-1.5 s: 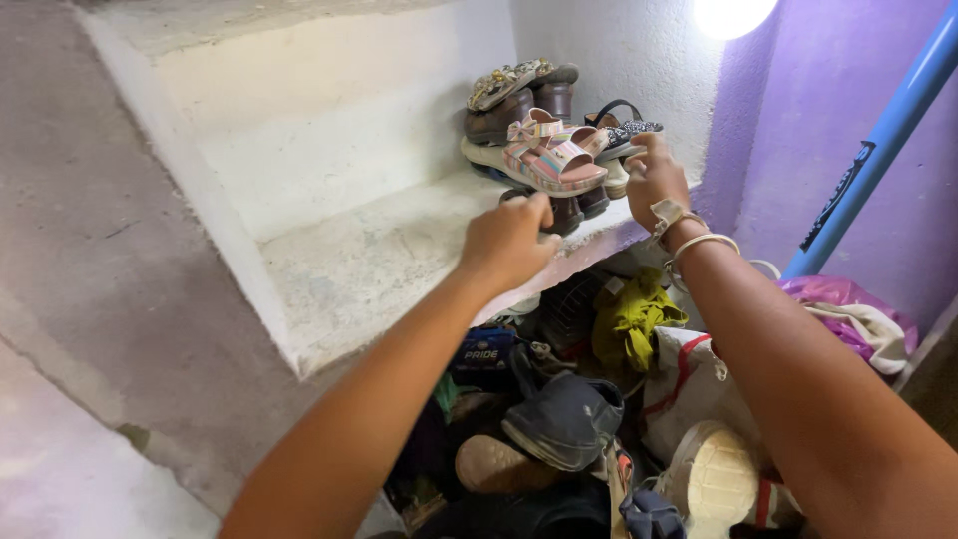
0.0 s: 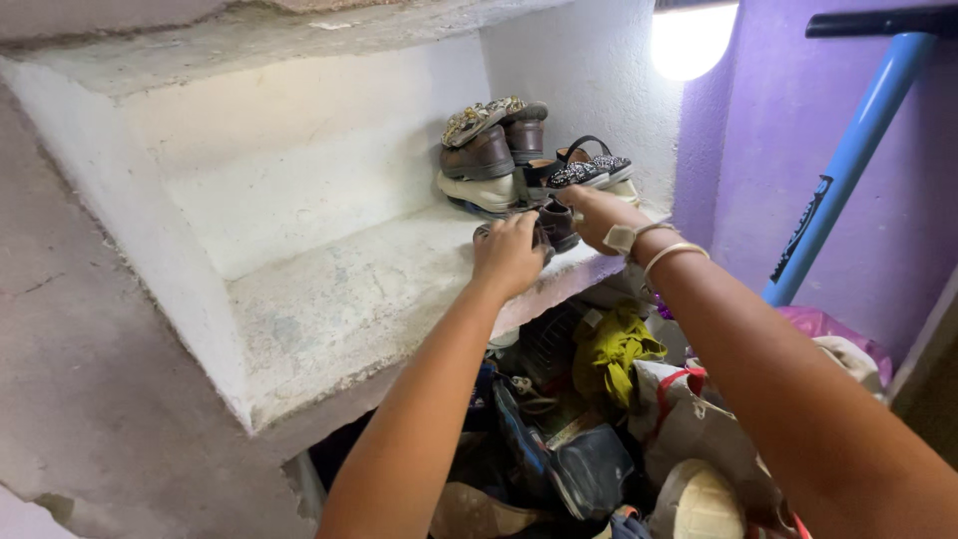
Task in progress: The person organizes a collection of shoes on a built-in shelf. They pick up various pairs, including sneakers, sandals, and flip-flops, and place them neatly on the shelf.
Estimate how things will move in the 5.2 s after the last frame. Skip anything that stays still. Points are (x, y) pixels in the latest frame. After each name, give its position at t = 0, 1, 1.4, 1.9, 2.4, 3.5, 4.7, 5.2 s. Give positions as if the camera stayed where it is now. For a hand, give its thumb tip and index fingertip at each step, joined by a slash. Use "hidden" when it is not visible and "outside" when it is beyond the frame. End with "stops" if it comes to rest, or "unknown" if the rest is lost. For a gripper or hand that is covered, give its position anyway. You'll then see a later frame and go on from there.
black sandal with white pattern: (584, 172) (561, 187) (568, 179) (567, 176) (547, 206) (562, 262) hidden hidden
silver buckle shoe: (620, 192) (620, 192) (557, 208) (558, 204) (562, 231) (617, 370) (549, 446) (549, 446)
small dark brown strapped shoe: (506, 237) (510, 428) (510, 428) (510, 428) (510, 428) (510, 428) hidden hidden
small dark brown strapped shoe: (558, 225) (639, 468) (639, 468) (639, 468) (639, 468) hidden hidden hidden
left hand: (545, 246)/(535, 214) (525, 250)/(514, 243) (517, 259)/(500, 245) (519, 259)/(502, 253) (486, 250)/(462, 213) (482, 261)/(474, 252) (518, 221)/(510, 209) (495, 219)/(516, 207)
right hand: (573, 220)/(561, 198) (593, 194)/(591, 181) (575, 223)/(607, 164) (564, 221)/(597, 175) (582, 236)/(591, 192) (573, 209)/(561, 213) (522, 246)/(532, 239) (526, 249)/(538, 237)

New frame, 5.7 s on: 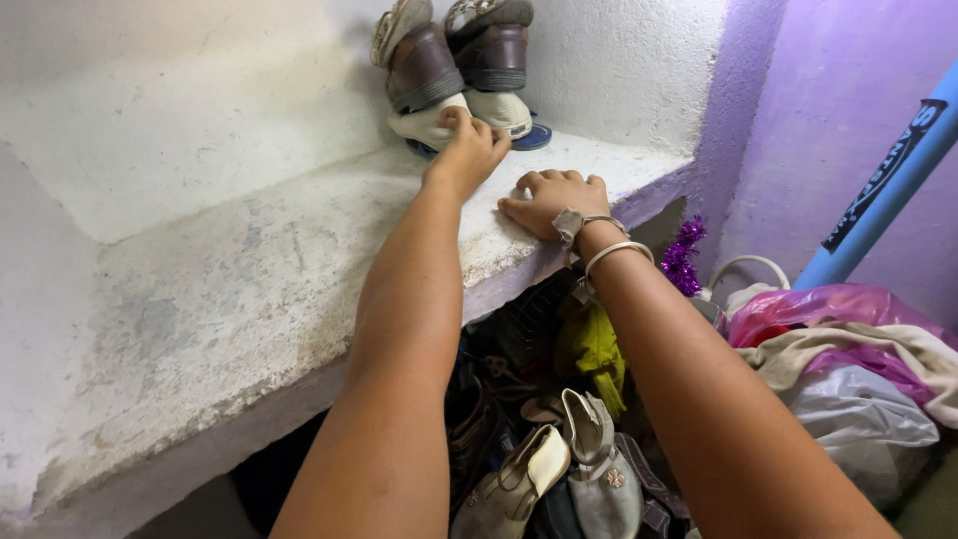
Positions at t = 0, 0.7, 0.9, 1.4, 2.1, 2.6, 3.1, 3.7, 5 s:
cream lace-up sneaker: (427, 124) (439, 129) (449, 136) (477, 298) (498, 537) stops
cream lace-up sneaker: (500, 112) (500, 112) (500, 112) (500, 112) (500, 112) (500, 112) (480, 119) stops
blue flip-flop with teal strap: (424, 150) (427, 152) (427, 156) (529, 445) (478, 448) stops
blue flip-flop with teal strap: (530, 138) (530, 138) (530, 138) (530, 138) (530, 138) (530, 138) (485, 141) (482, 143) (467, 143)
brown leather shoe: (424, 72) (430, 75) (444, 78) (449, 224) hidden hidden hidden hidden hidden
brown leather shoe: (493, 57) (493, 57) (493, 57) (493, 57) (493, 57) (493, 57) (475, 71) stops
gold embellished sandal: (400, 27) (409, 30) (433, 20) outside hidden hidden hidden hidden hidden
gold embellished sandal: (488, 15) (488, 15) (488, 15) (488, 15) (488, 15) (488, 15) (463, 32) (462, 36) (448, 38)
left hand: (481, 150)/(492, 127) (479, 180)/(477, 181) (483, 187)/(477, 188) (452, 528)/(444, 507) (385, 253)/(395, 227) (462, 220)/(456, 203) (469, 213)/(460, 200) (473, 213)/(464, 208) (474, 216)/(467, 208)
right hand: (501, 205)/(521, 187) (505, 208)/(525, 191) (531, 188)/(536, 181) (731, 173)/(713, 172) (520, 231)/(525, 202) (481, 227)/(491, 203) (517, 163)/(538, 128) (521, 156)/(539, 149) (490, 157)/(521, 139)

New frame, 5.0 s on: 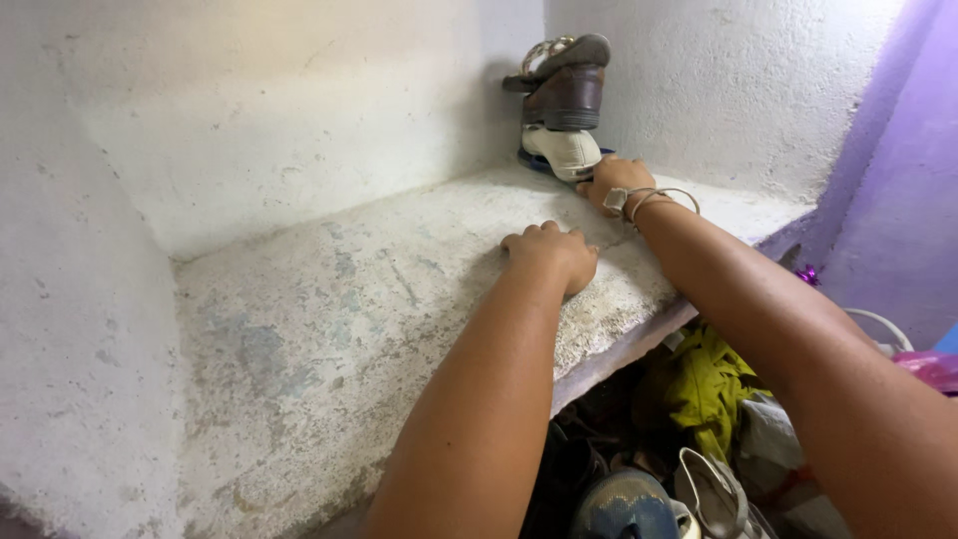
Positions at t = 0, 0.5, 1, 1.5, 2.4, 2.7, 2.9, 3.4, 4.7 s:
cream lace-up sneaker: (563, 151) (563, 162) (657, 195) (651, 184) (654, 191) (684, 194) (780, 280) outside outside
blue flip-flop with teal strap: (551, 169) (594, 179) (683, 240) hidden hidden hidden hidden hidden hidden
brown leather shoe: (563, 99) (540, 116) (507, 160) (539, 167) (541, 167) (591, 219) (622, 329) outside outside
gold embellished sandal: (558, 60) (514, 77) (422, 176) (443, 184) (461, 173) (460, 177) (446, 266) outside outside
left hand: (590, 247)/(571, 237) (517, 249)/(495, 251) (518, 193)/(460, 160) (520, 204)/(476, 181) (548, 199)/(500, 174) (624, 215)/(559, 205) (669, 377)/(562, 326) outside outside
right hand: (576, 185)/(608, 168) (568, 213)/(598, 209) (698, 293)/(736, 262) (614, 255)/(632, 200) (618, 255)/(650, 187) (653, 271)/(672, 207) (738, 351)/(749, 253) outside outside/(721, 531)

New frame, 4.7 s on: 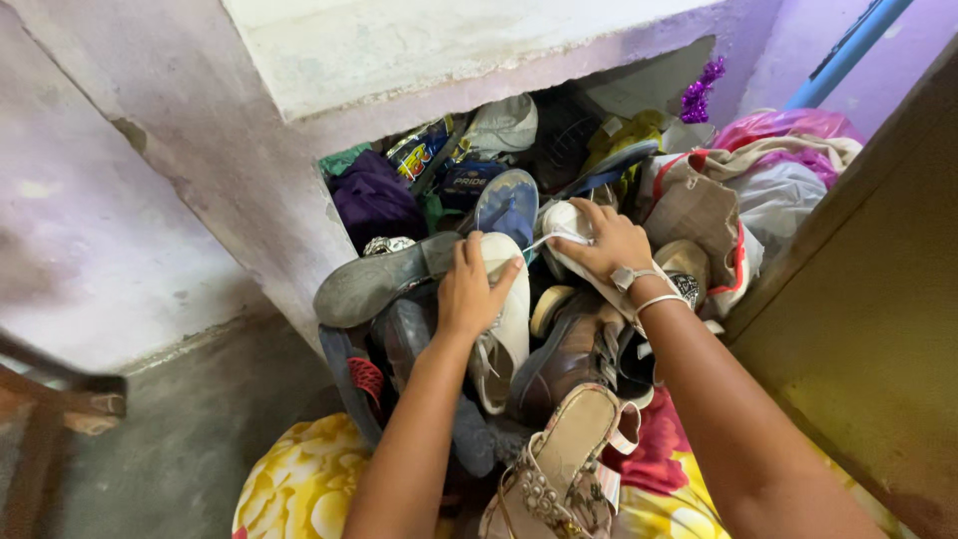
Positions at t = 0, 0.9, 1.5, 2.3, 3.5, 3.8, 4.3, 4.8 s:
cream lace-up sneaker: (504, 317) (489, 296) (506, 194) (499, 226) (385, 4) (363, 88) (325, 62) (284, 49)
cream lace-up sneaker: (572, 240) (607, 258) (611, 243) (584, 294) outside (437, 40) (412, 47) (357, 38)
left hand: (516, 261)/(475, 231) (481, 256)/(464, 226) (505, 103)/(480, 87) (509, 169)/(494, 135) (437, 49)/(380, 47) (429, 113)/(298, 85) (383, 108)/(338, 92) (361, 97)/(343, 54)
right hand: (551, 243)/(573, 201) (594, 193)/(601, 173) (598, 153)/(591, 96) (561, 188)/(550, 163) (518, 55)/(500, 63) (444, 95)/(433, 94) (459, 84)/(485, 53) (404, 83)/(416, 67)

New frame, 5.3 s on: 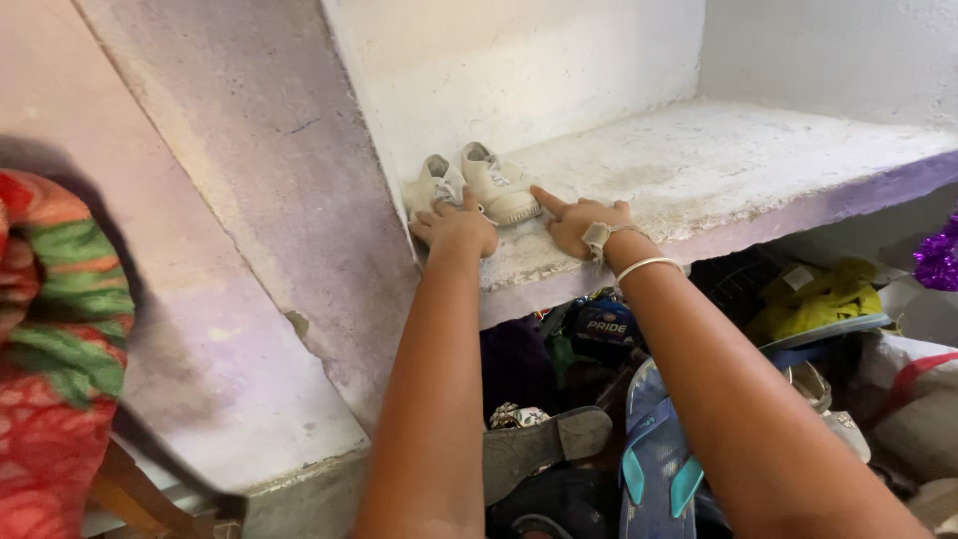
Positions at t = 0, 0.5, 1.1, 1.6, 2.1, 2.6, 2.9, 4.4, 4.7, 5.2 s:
cream lace-up sneaker: (497, 184) (491, 181) (484, 162) (484, 175) stops
blue flip-flop with teal strap: (656, 457) (656, 457) (656, 457) (656, 457) (656, 457) (656, 457) (664, 434) (678, 390) (695, 349) (728, 351)
blue flip-flop with teal strap: (823, 334) (823, 334) (823, 334) (823, 334) (823, 334) (823, 334) (823, 334) (788, 354) (868, 349) (915, 484)
left hand: (483, 233)/(465, 186) (546, 213)/(516, 189) (504, 193)/(485, 174) (464, 228)/(452, 208) (496, 239)/(485, 236) (605, 434)/(587, 380) (675, 521)/(618, 470) (665, 430)/(645, 419) (668, 404)/(668, 405) outside/(723, 417)
right hand: (549, 224)/(536, 192) (550, 230)/(545, 187) (542, 229)/(562, 190) (548, 226)/(570, 194) (548, 210)/(569, 220) (642, 441)/(663, 365) (680, 500)/(728, 437) (821, 322)/(822, 315) (939, 229)/outside (857, 247)/(883, 244)

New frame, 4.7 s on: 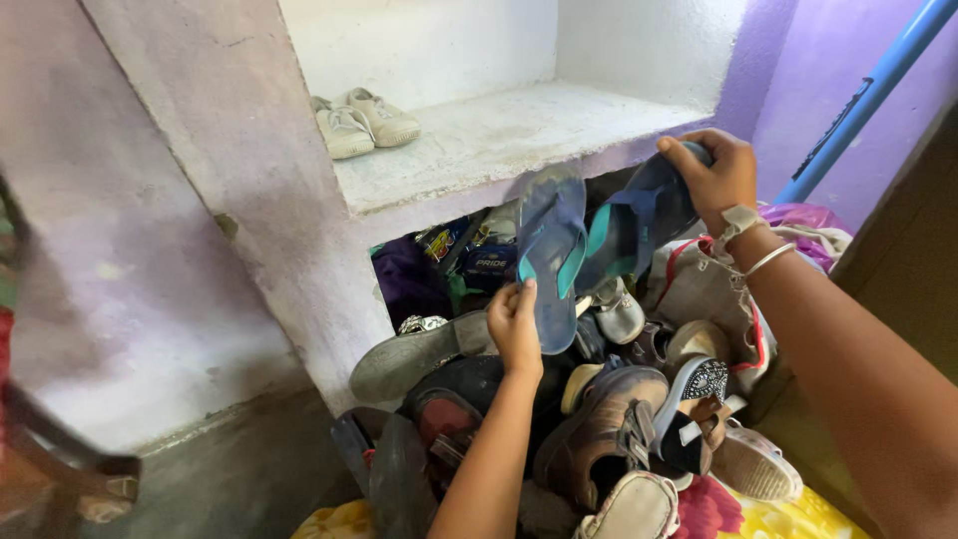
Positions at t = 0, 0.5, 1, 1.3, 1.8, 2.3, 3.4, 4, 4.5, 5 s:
blue flip-flop with teal strap: (549, 258) (564, 232) (468, 223) (431, 222) (451, 201) (483, 188) (433, 208) (375, 192) (366, 177) (364, 176)
blue flip-flop with teal strap: (636, 222) (646, 271) (557, 235) (509, 238) (510, 199) (554, 233) (482, 180) (442, 179) (427, 172) (424, 169)
left hand: (530, 282)/(531, 287) (609, 304)/(559, 261) (537, 275)/(465, 246) (493, 254)/(425, 241) (486, 237)/(457, 219) (467, 255)/(453, 204) (494, 223)/(417, 222) (415, 197)/(355, 193) (412, 205)/(394, 188) (411, 209)/(404, 178)
right hand: (661, 142)/(674, 147) (614, 134)/(631, 141) (593, 153)/(570, 193) (535, 269)/(521, 255) (511, 231)/(506, 223) (621, 138)/(629, 136) (521, 190)/(516, 205) (448, 203)/(499, 175) (428, 199)/(469, 167) (432, 217)/(468, 159)

